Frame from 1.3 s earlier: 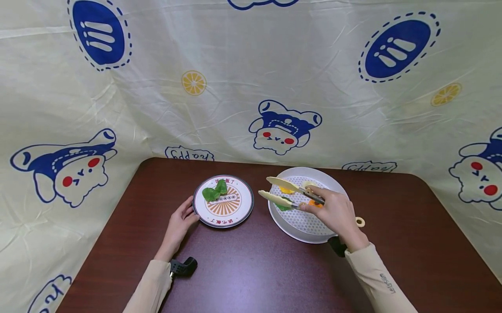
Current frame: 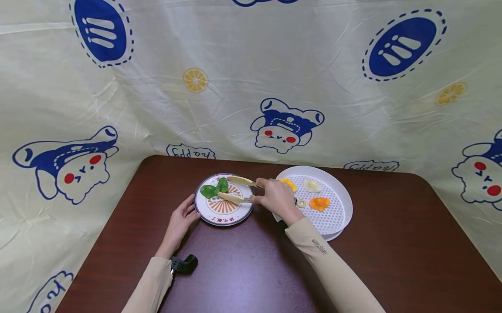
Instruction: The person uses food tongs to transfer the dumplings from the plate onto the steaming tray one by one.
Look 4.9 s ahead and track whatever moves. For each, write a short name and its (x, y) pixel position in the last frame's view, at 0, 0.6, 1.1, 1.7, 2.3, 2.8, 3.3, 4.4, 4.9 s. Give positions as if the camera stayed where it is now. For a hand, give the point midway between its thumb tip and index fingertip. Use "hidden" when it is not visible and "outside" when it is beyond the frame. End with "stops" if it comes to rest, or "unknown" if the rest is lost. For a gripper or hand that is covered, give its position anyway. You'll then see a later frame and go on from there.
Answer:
cream-tipped food tongs: (248, 191) (250, 192) (256, 191) (284, 197) (317, 208) (337, 219) (341, 220) (313, 205) (263, 196)
green dumpling: (223, 185) (226, 185) (230, 185) (253, 188) (283, 194) (300, 203) (305, 204) (300, 205) (300, 205)
right hand: (263, 192) (265, 192) (273, 191) (302, 195) (335, 207) (350, 215) (354, 216) (330, 204) (281, 196)

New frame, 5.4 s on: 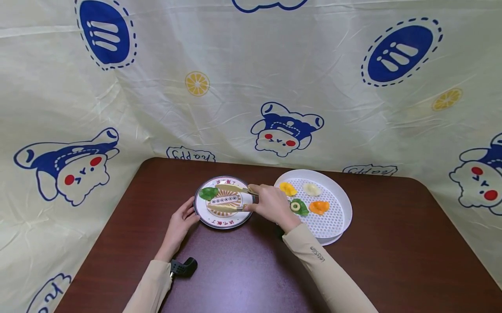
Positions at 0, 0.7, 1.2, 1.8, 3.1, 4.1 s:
cream-tipped food tongs: (241, 199) (234, 196) (236, 199) (253, 199) (323, 215) (350, 226)
green dumpling: (209, 193) (210, 195) (215, 195) (229, 193) (296, 203) (320, 215)
right hand: (254, 197) (249, 193) (251, 195) (268, 198) (337, 213) (363, 223)

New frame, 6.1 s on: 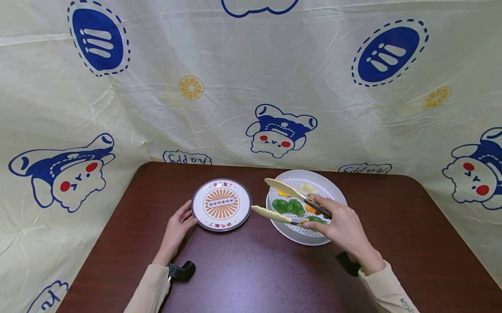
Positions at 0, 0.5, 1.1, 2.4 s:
cream-tipped food tongs: (297, 209) (276, 213) (258, 223) (253, 232)
right hand: (314, 209) (292, 213) (275, 222) (267, 231)

